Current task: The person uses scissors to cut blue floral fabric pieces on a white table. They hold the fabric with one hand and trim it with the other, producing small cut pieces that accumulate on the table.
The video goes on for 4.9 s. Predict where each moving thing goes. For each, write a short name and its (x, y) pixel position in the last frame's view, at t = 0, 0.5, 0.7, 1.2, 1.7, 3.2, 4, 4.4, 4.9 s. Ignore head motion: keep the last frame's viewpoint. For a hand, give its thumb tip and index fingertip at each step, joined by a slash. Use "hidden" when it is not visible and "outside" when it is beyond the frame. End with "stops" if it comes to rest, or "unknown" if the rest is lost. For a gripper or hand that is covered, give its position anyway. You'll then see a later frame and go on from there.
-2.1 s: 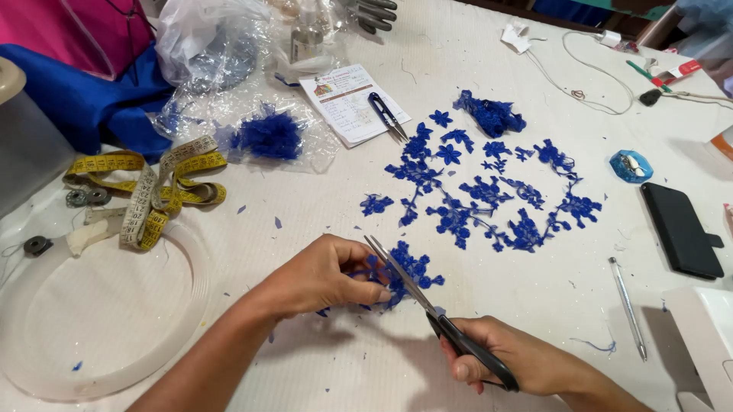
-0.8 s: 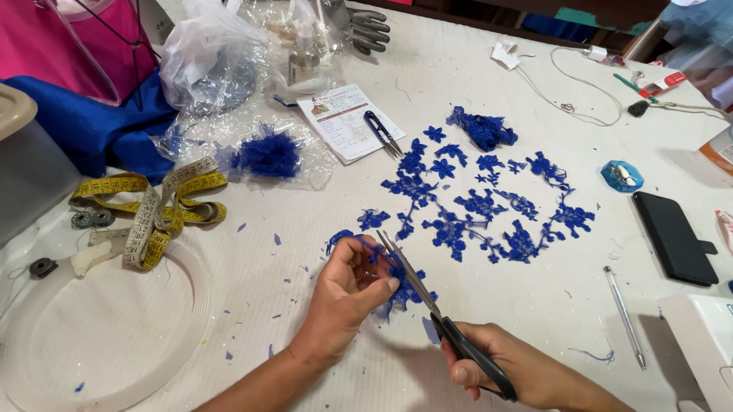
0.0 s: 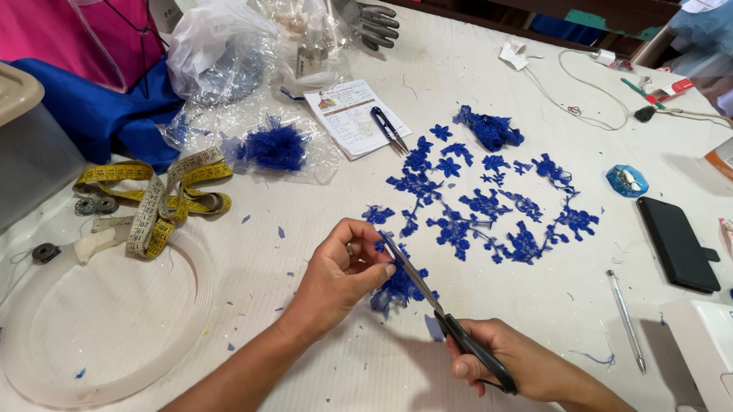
blue floral lace piece: (395, 280) (394, 276) (393, 275) (393, 278) (393, 277) (389, 275) (394, 266) stops
left hand: (389, 268)/(380, 241) (408, 286)/(405, 286) (416, 300)/(410, 296) (401, 276)/(386, 213) (393, 269)/(390, 211) (390, 301)/(390, 231) (400, 295)/(389, 226) (403, 289)/(385, 222) (406, 285)/(385, 223)
right hand: (447, 360)/(447, 358) (446, 362)/(449, 360) (447, 362)/(450, 360) (444, 360)/(447, 357) (444, 362)/(445, 359) (440, 380)/(461, 364) (437, 370)/(456, 362) (437, 362)/(451, 359) (435, 358)/(449, 357)

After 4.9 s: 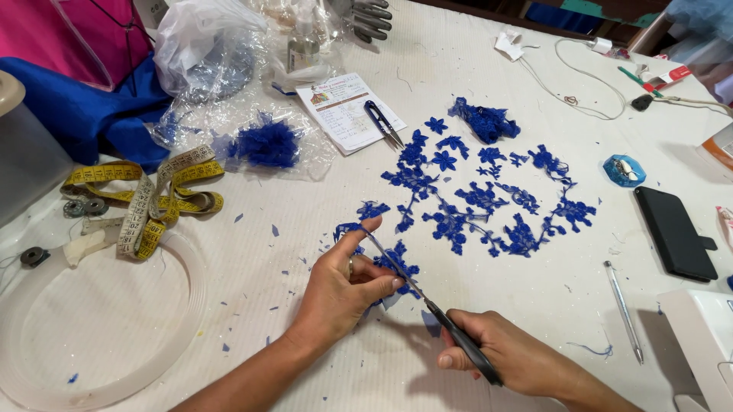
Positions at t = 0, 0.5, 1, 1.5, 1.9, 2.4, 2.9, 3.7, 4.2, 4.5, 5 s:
black-handled scissors: (429, 303) (429, 304) (429, 304) (430, 304) (439, 310) (438, 354) (440, 345) (447, 320) (464, 312) (458, 286) (482, 254)
blue floral lace piece: (389, 261) (390, 261) (389, 261) (390, 262) (382, 273) (387, 283) (382, 285) (359, 299) (358, 315) (361, 287) (400, 290)
left hand: (402, 281)/(380, 219) (401, 280)/(379, 219) (400, 280)/(380, 218) (401, 281)/(379, 217) (362, 309)/(344, 283) (344, 351)/(374, 321) (337, 315)/(341, 311) (357, 335)/(356, 270) (365, 309)/(372, 313) (378, 315)/(383, 314) (416, 290)/(412, 281)
right hand: (432, 354)/(447, 352) (431, 352)/(446, 352) (432, 352)/(447, 352) (432, 352)/(444, 351) (442, 366)/(460, 352) outside/(481, 383) outside/(485, 377) (453, 387)/(469, 365) (478, 376)/(498, 351) (477, 350)/(503, 322) (532, 318)/(536, 257)

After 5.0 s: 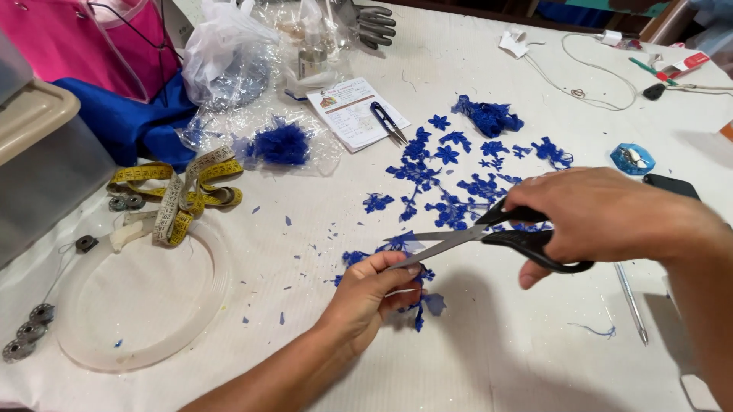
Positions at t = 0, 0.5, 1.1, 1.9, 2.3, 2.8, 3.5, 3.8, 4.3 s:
black-handled scissors: (474, 233) (498, 204) (458, 273) (450, 277) (449, 278) (441, 280) (437, 285) stops
blue floral lace piece: (401, 269) (385, 255) (368, 251) (371, 261) (370, 262) (369, 257) (370, 254) (369, 252) (368, 245)
left hand: (415, 269)/(412, 262) (390, 232)/(388, 218) (368, 229)/(366, 215) (367, 229)/(373, 216) (371, 231)/(375, 219) (376, 239)/(374, 220) (375, 238)/(373, 221) (375, 237)/(373, 220) (377, 237)/(385, 222)
right hand: (521, 289)/(526, 234) (510, 268)/(514, 249) (454, 321)/(485, 305) (447, 318)/(478, 297) (447, 319)/(480, 297) (438, 323)/(469, 305) (433, 329)/(446, 323) (432, 327)/(447, 330) (437, 326)/(447, 331)

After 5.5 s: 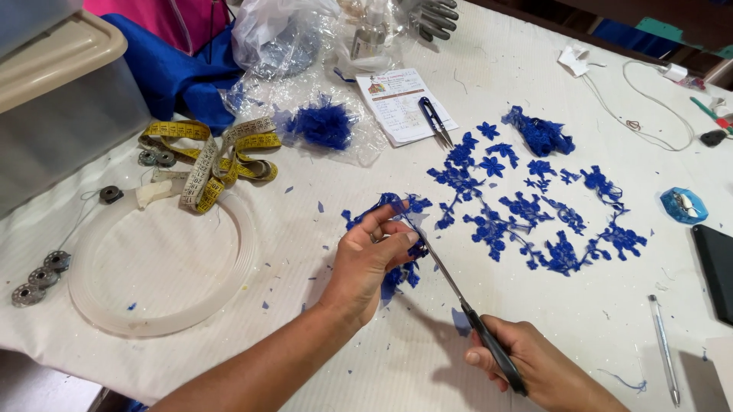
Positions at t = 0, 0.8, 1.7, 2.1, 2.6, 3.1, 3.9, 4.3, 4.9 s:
black-handled scissors: (465, 304) (466, 307) (467, 305) (466, 303) (463, 301) (464, 301) (481, 308) (482, 320) (484, 312)
blue floral lace piece: (400, 252) (399, 251) (401, 249) (402, 249) (398, 243) (399, 242) (401, 262) (399, 278) (389, 278)
left hand: (414, 234)/(401, 205) (413, 234)/(403, 205) (418, 244)/(411, 213) (421, 247)/(412, 214) (426, 253)/(416, 221) (427, 252)/(417, 222) (392, 247)/(393, 206) (403, 264)/(419, 261) (415, 262)/(405, 251)
right hand: (463, 349)/(468, 353) (464, 351)/(472, 355) (465, 349)/(472, 354) (466, 350)/(471, 355) (460, 341)/(469, 350) (460, 342)/(468, 350) (487, 360)/(504, 363) (488, 369)/(518, 370) (489, 361)/(513, 365)

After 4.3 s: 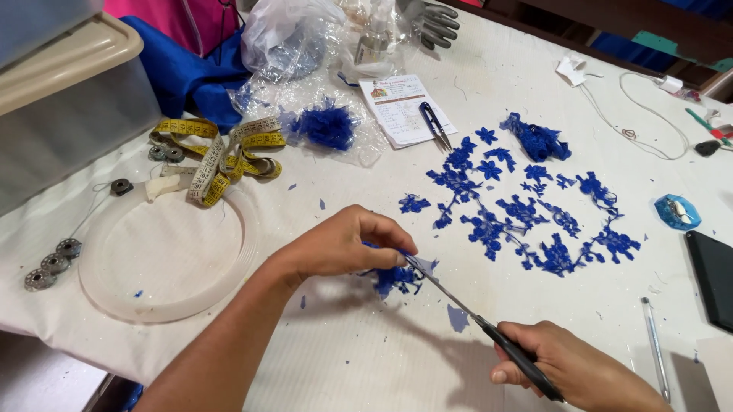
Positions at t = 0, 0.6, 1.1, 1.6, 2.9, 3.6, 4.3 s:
black-handled scissors: (476, 318) (478, 311) (475, 309) (470, 304) (465, 307) (465, 307) (513, 313)
left hand: (400, 260)/(415, 257) (412, 258)/(402, 248) (419, 257)/(408, 257) (422, 263)/(418, 258) (425, 268)/(420, 272) (426, 272)/(420, 275) (419, 269)/(420, 264)
right hand: (481, 365)/(510, 368) (482, 357)/(505, 362) (478, 358)/(502, 361) (473, 353)/(489, 355) (467, 354)/(481, 355) (462, 356)/(479, 355) (526, 373)/(540, 348)

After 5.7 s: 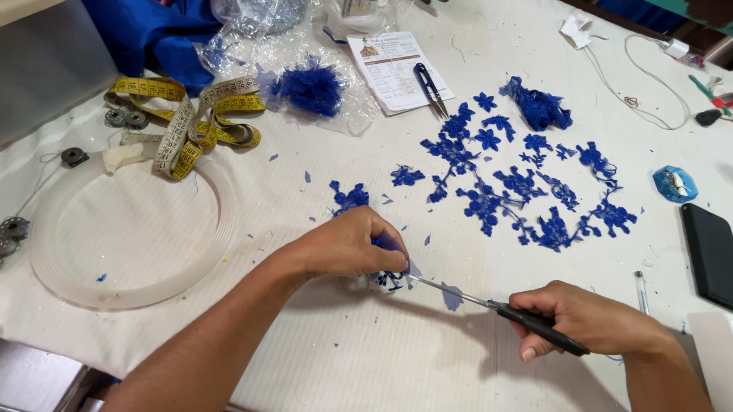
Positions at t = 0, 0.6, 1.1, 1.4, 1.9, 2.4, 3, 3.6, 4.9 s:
black-handled scissors: (493, 304) (491, 304) (496, 305) (494, 288) (486, 297) (464, 282) (453, 280) (469, 275) (497, 277)
blue floral lace piece: (378, 254) (378, 256) (378, 258) (379, 244) (381, 242) (388, 243) (389, 247) (395, 245) (415, 229)
left hand: (405, 265)/(408, 276) (406, 268)/(407, 278) (406, 253)/(410, 265) (404, 220)/(410, 222) (406, 217)/(406, 217) (410, 223)/(409, 221) (412, 229)/(405, 228) (403, 246)/(406, 236) (414, 241)/(377, 269)
right hand: (513, 354)/(533, 339) (508, 353)/(534, 336) (517, 360)/(536, 336) (516, 340)/(525, 334) (509, 340)/(513, 346) (473, 328)/(469, 332) (451, 327)/(465, 329) (472, 321)/(477, 326) (530, 318)/(504, 335)

